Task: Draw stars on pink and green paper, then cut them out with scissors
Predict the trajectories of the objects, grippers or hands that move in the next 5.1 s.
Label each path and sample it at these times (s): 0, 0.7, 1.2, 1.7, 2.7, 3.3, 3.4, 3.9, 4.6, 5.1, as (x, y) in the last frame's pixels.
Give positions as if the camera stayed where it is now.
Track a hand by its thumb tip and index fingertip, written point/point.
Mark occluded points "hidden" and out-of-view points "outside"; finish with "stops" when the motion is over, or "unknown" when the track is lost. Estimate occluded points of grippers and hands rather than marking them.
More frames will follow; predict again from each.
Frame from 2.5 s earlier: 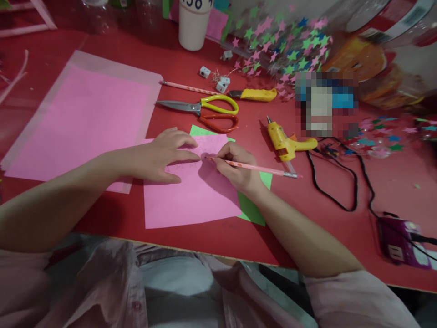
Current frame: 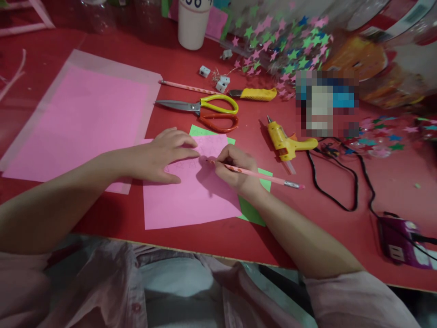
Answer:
pink patterned pencil with eraser: (258, 175) (260, 176) (254, 182) (265, 168) (256, 172) (258, 168) (257, 168) (262, 169) (264, 169) (253, 175)
pink paper with drawn stars: (190, 182) (190, 182) (189, 183) (189, 182) (176, 182) stops
right hand: (213, 162)/(223, 167) (215, 163)/(225, 168) (214, 171)/(217, 173) (223, 153)/(227, 161) (215, 168)/(218, 170) (215, 160)/(221, 165) (214, 160)/(221, 164) (218, 163)/(226, 165) (218, 166)/(225, 168) (211, 165)/(218, 168)

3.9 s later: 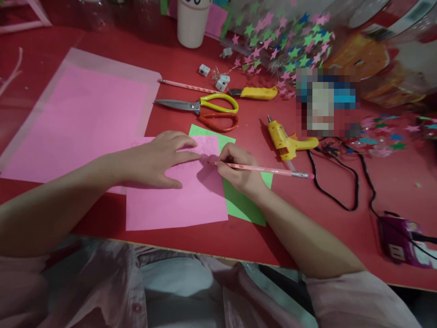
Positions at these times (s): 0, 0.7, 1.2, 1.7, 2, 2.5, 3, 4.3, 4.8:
pink patterned pencil with eraser: (263, 169) (264, 169) (254, 175) (256, 176) (260, 177) (261, 176) (257, 182) (264, 161) (238, 145)
left hand: (183, 182)/(202, 159) (183, 183)/(202, 160) (182, 182)/(200, 155) (182, 182)/(200, 156) (183, 182)/(200, 155) (182, 182)/(200, 155) (182, 183)/(201, 158) (173, 160)/(183, 137) (176, 154)/(180, 139)
right hand: (218, 163)/(226, 165) (218, 166)/(225, 168) (211, 165)/(218, 169) (214, 166)/(220, 168) (217, 165)/(224, 168) (221, 164)/(226, 167) (215, 168)/(221, 172) (239, 136)/(236, 130) (242, 137)/(237, 136)

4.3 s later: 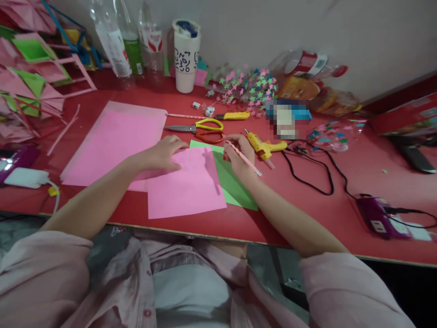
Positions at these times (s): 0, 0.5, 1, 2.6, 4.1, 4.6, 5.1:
pink patterned pencil with eraser: (244, 158) (225, 149) (235, 139) hidden (243, 134) stops
scissors with yellow and red handles: (195, 129) (195, 129) (195, 129) hidden (218, 148) (215, 148) (213, 149)
pink paper with drawn stars: (184, 181) (184, 185) (169, 187) (209, 120) (169, 79) (180, 86) (186, 92)
left hand: (180, 166)/(186, 150) (183, 160)/(184, 150) (176, 157)/(181, 152) (184, 109)/(168, 104) (174, 116)/(169, 112) (181, 119)/(180, 124) (185, 123)/(183, 124)
right hand: (225, 144)/(223, 141) (228, 145)/(224, 145) (237, 152)/(234, 144) unknown

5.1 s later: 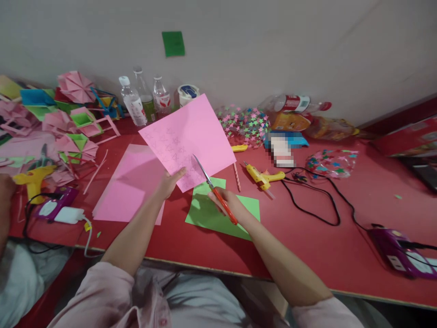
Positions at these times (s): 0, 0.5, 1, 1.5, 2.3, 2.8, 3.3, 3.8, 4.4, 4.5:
scissors with yellow and red handles: (212, 187) (212, 187) (213, 185) (213, 186) (214, 186) (215, 186) (212, 185) (213, 185) (219, 180) (219, 180)
pink paper with drawn stars: (188, 142) (194, 147) (197, 151) (199, 154) (195, 153) (195, 156) (198, 158) (197, 162) (200, 172) (200, 173)
left hand: (187, 167)/(187, 164) (195, 170)/(192, 167) (197, 174)/(195, 169) (188, 166)/(189, 164) (188, 165)/(189, 162) (186, 166)/(186, 165) (191, 167)/(192, 165) (194, 170)/(195, 167) (202, 178)/(203, 176) (204, 180)/(204, 177)

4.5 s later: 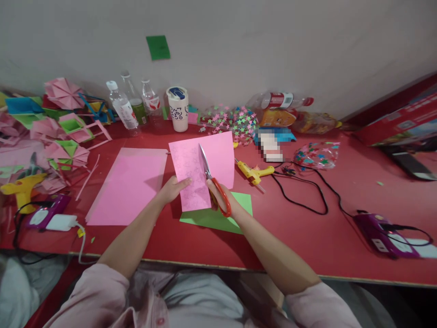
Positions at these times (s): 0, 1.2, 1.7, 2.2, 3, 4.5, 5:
scissors with yellow and red handles: (210, 177) (227, 168) (237, 163) (232, 164) (234, 161) (229, 166) (245, 159)
pink paper with drawn stars: (192, 171) (208, 171) (226, 168) (221, 170) (218, 170) (217, 176) (225, 193)
green paper with drawn stars: (212, 214) (212, 214) (212, 214) (212, 214) (212, 214) (174, 142) (204, 166)
blank pink paper offcut: (221, 158) hidden (216, 192) (187, 190) (137, 187) hidden hidden
left hand: (196, 178)/(196, 176) (187, 170)/(194, 179) (204, 177)/(204, 175) unknown
right hand: (204, 178)/(210, 195) (213, 178)/(219, 181) (227, 167)/(227, 165) (222, 166)/(223, 164) (223, 171)/(235, 175) (218, 173)/(230, 178) (224, 166)/(225, 168)

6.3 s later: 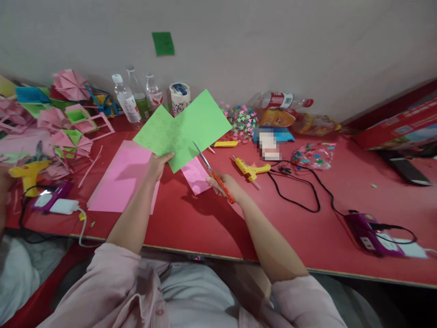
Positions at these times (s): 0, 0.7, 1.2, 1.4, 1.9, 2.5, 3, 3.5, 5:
scissors with yellow and red handles: (210, 170) (207, 171) (208, 171) (208, 171) (211, 171) (214, 164) (258, 153) (249, 155) (220, 174)
green paper with drawn stars: (178, 134) (182, 142) (185, 149) (181, 149) (185, 153) (190, 159) (229, 140) (219, 144) (190, 173)
small green paper offcut: hidden hidden hidden (213, 139) (216, 147) (220, 161) (208, 166) (207, 169) (141, 171)
left hand: (176, 152)/(171, 142) (180, 159)/(176, 146) (185, 164)/(184, 156) (185, 163)/(184, 156) (189, 168)/(189, 161) (191, 172)/(192, 167) (202, 166)/(200, 158) (201, 147)/(199, 143) (183, 168)/(181, 160)
right hand: (202, 178)/(214, 185) (199, 175)/(209, 186) (200, 173)/(207, 186) (199, 173)/(206, 185) (202, 170)/(207, 184) (201, 176)/(212, 179) (236, 157)/(244, 162) (228, 160)/(235, 163) (221, 178)/(223, 177)

